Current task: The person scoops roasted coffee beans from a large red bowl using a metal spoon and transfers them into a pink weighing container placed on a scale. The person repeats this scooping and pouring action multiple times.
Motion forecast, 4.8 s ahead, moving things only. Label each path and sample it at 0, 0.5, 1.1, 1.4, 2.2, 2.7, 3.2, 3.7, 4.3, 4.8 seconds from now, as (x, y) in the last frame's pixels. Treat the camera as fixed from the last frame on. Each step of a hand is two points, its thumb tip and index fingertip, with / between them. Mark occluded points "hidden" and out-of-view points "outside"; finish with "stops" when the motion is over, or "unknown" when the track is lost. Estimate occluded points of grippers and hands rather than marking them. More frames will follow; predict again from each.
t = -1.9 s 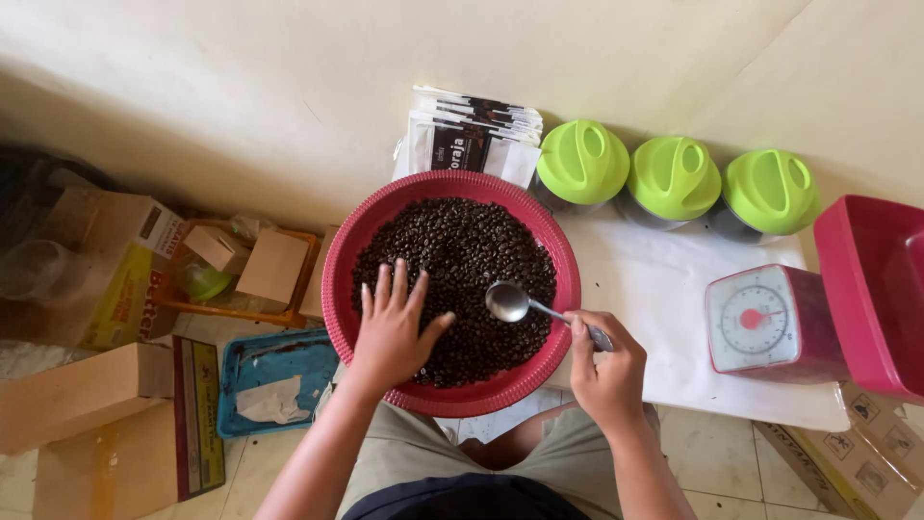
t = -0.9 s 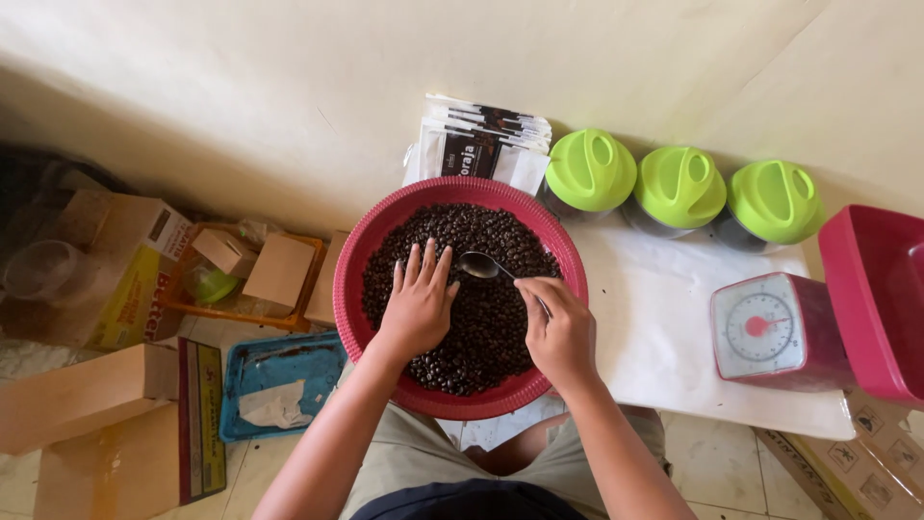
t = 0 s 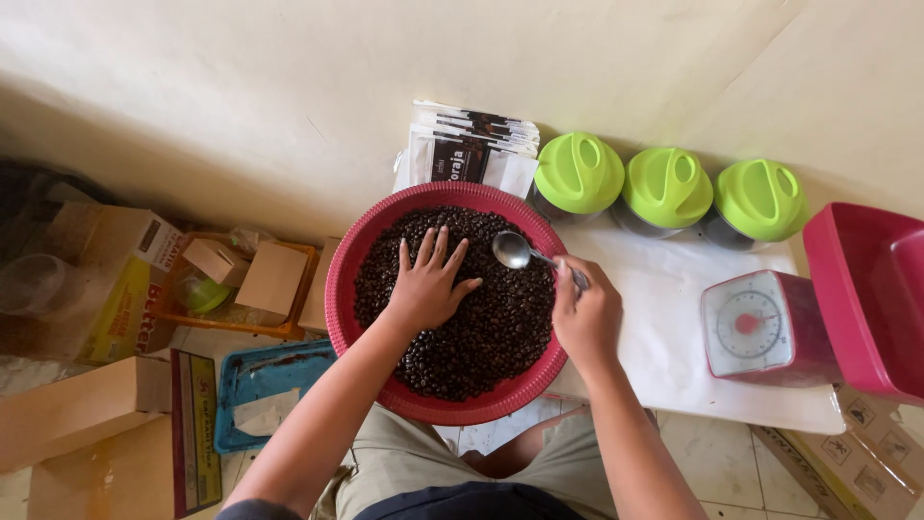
metal spoon: (540, 257) (529, 298) (541, 296) (537, 306) (544, 311) (536, 306) (537, 298) (519, 314) (526, 319) (531, 325)
spoonful of roasted coffee beans: hidden hidden (497, 288) (490, 298) (495, 302) (487, 297) (484, 290) (466, 312) (476, 318) (478, 321)
left hand: (480, 280)/(465, 241) (428, 326)/(404, 290) (429, 327)/(411, 294) (445, 340)/(429, 312) (447, 345)/(433, 316) (446, 344)/(435, 312) (438, 341)/(429, 310) (439, 346)/(428, 314) (437, 355)/(426, 320) (440, 360)/(430, 324)
right hand: (568, 266)/(557, 260) (554, 297)/(543, 299) (573, 292)/(558, 296) (575, 299)/(560, 302) (587, 305)/(573, 307) (575, 303)/(561, 305) (580, 296)/(566, 301) (563, 305)/(549, 307) (565, 310)/(555, 312) (575, 316)/(562, 316)

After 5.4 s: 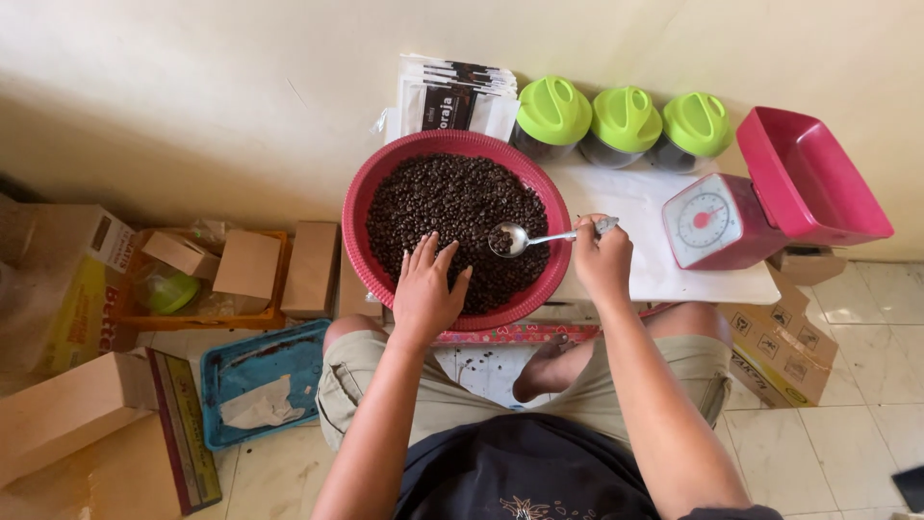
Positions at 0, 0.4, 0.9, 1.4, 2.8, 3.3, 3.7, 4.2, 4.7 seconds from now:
metal spoon: (549, 238) (552, 239) (552, 221) (557, 181) (564, 166) (571, 161) (575, 159) stops
spoonful of roasted coffee beans: (500, 241) (505, 243) (505, 229) (511, 199) (520, 182) (525, 177) (528, 176) (529, 180) (529, 184)
left hand: (470, 273)/(456, 246) (470, 273)/(455, 247) (488, 250)/(474, 227) (487, 194)/(470, 174) (495, 188)/(487, 169) (502, 191)/(493, 173) (506, 191)/(497, 173) stops
right hand: (590, 224)/(577, 230) (592, 222)/(580, 228) (588, 202)/(574, 208) (584, 154)/(575, 165) (597, 139)/(587, 150) (607, 135)/(594, 147) stops

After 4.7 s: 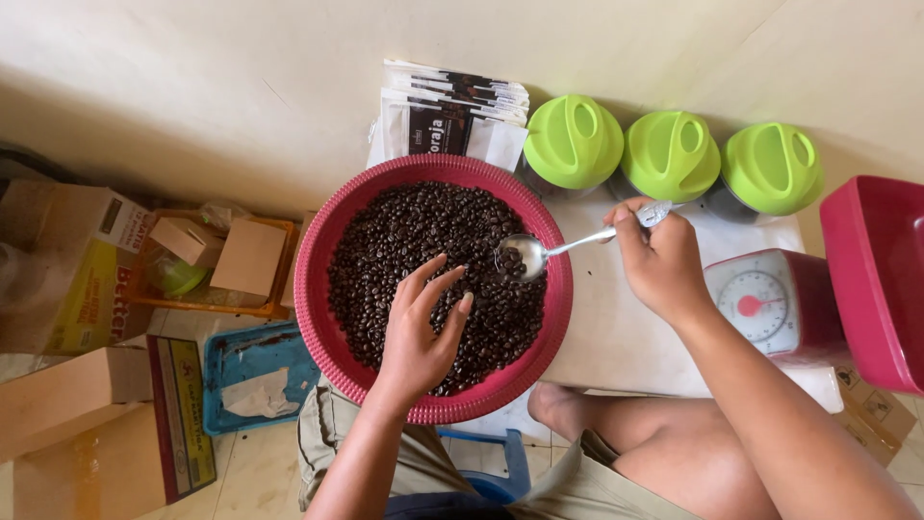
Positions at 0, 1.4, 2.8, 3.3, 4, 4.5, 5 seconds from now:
metal spoon: (576, 244) (601, 246) outside (723, 234) (618, 250) (741, 252) outside
spoonful of roasted coffee beans: (510, 261) (528, 258) (890, 228) (631, 226) (538, 259) (633, 245) (858, 218)
left hand: (468, 298)/(463, 268) (482, 284)/(474, 252) (515, 297)/(510, 265) (493, 298)/(487, 266) (482, 307)/(473, 276) (500, 305)/(492, 271) (513, 302)/(510, 273)
right hand: (629, 213)/(610, 224) (655, 215)/(636, 231) outside (798, 212)/(771, 228) (678, 218)/(656, 234) (824, 226)/(795, 246) outside

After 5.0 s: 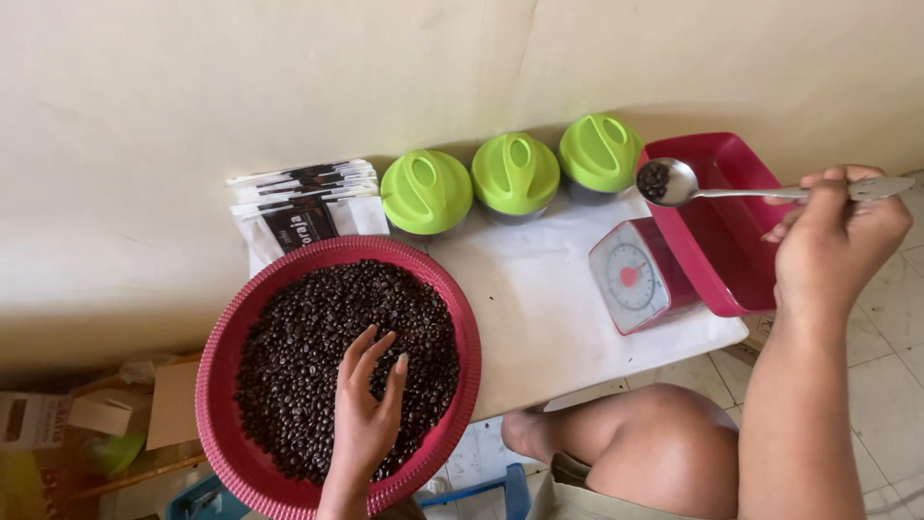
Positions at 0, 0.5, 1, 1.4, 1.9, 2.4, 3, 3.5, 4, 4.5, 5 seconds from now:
metal spoon: (758, 192) (759, 184) (691, 158) (422, 322) (393, 318) (393, 321) (408, 301) (407, 305) (409, 300) (405, 296) (407, 289)
spoonful of roasted coffee beans: (654, 181) (685, 195) (690, 208) stops
spoonful of roasted coffee beans: hidden hidden hidden hidden hidden (359, 352) (369, 335) (367, 348) (370, 341) (362, 333) (362, 331)
left hand: (402, 363)/(396, 335) (397, 359)/(389, 331) (343, 383)/(334, 354) (268, 405)/(247, 388) (287, 405)/(265, 387) (323, 396)/(296, 370) (352, 407)/(317, 372) (330, 394)/(306, 364) (338, 392)/(315, 362) (338, 388)/(316, 358) (342, 381)/(320, 349)
right hand: (836, 187)/(803, 193) (807, 184)/(790, 180) (747, 167)/(731, 155) (435, 326)/(421, 322) (410, 304)/(408, 308) (408, 286)/(408, 301) (427, 261)/(426, 276) (424, 263)/(424, 276) (428, 260)/(425, 273) (425, 260)/(422, 273) (432, 251)/(427, 267)

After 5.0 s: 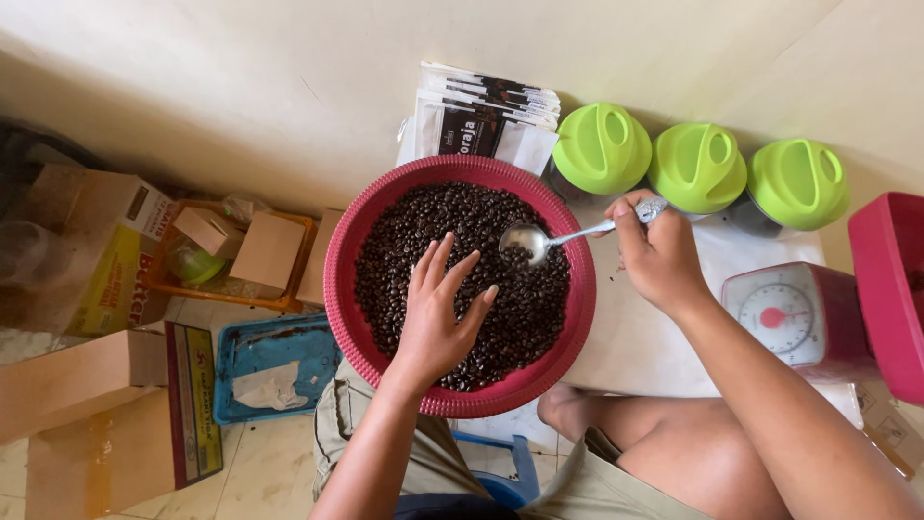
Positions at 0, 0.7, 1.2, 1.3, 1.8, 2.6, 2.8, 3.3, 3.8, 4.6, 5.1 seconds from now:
metal spoon: (577, 234) (581, 245) (581, 250) (577, 252) (563, 257) (591, 243) (593, 248) (602, 247) (692, 238) outside outside
spoonful of roasted coffee beans: (515, 254) (520, 265) (513, 272) (512, 275) (502, 283) (522, 262) (523, 268) (532, 263) (604, 243) outside outside
left hand: (495, 290)/(478, 254) (506, 292)/(488, 257) (491, 279)/(491, 251) (486, 278)/(493, 254) (486, 272)/(486, 261) (501, 274)/(498, 251) (520, 299)/(519, 260) (510, 303)/(509, 261) (541, 293)/(539, 266) (504, 297)/(501, 271) (522, 297)/(520, 271)
right hand: (625, 208)/(608, 221) (626, 214)/(610, 229) (625, 220)/(610, 236) (623, 222)/(609, 238) (604, 229)/(591, 247) (646, 213)/(629, 231) (650, 220)/(632, 236) (661, 218)/(642, 234) (768, 209)/(742, 224) outside outside

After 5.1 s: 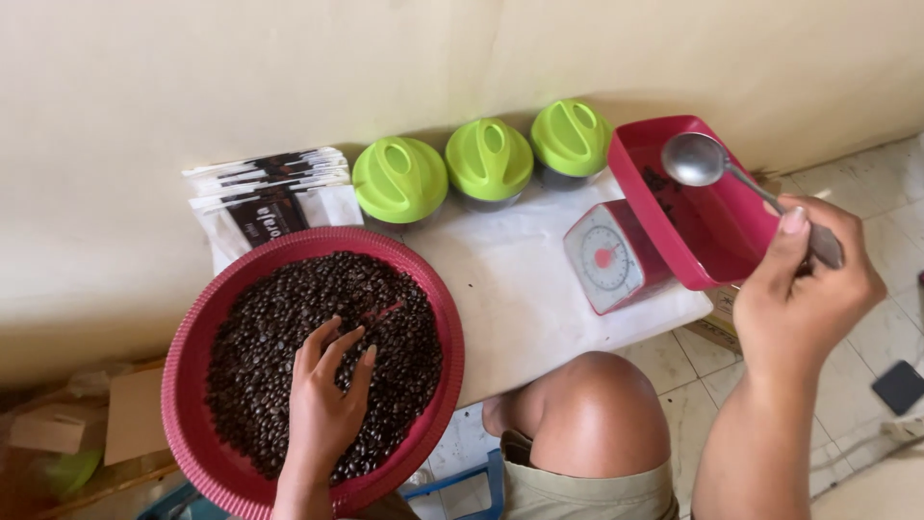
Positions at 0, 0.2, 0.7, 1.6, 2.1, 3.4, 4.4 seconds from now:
metal spoon: (754, 188) (534, 227) (349, 264) (342, 329) (303, 347) (343, 317) (345, 316)
left hand: (371, 357)/(362, 331) (342, 357)/(325, 330) (245, 393)/(212, 365) (284, 406)/(256, 379) (277, 407)/(254, 384) (275, 413)/(255, 389) (298, 416)/(272, 393)
right hand: (811, 210)/(791, 203) (577, 240)/(563, 231) (378, 274)/(360, 281) (353, 312)/(351, 311) (318, 340)/(317, 339) (358, 304)/(356, 304) (353, 308)/(352, 307)

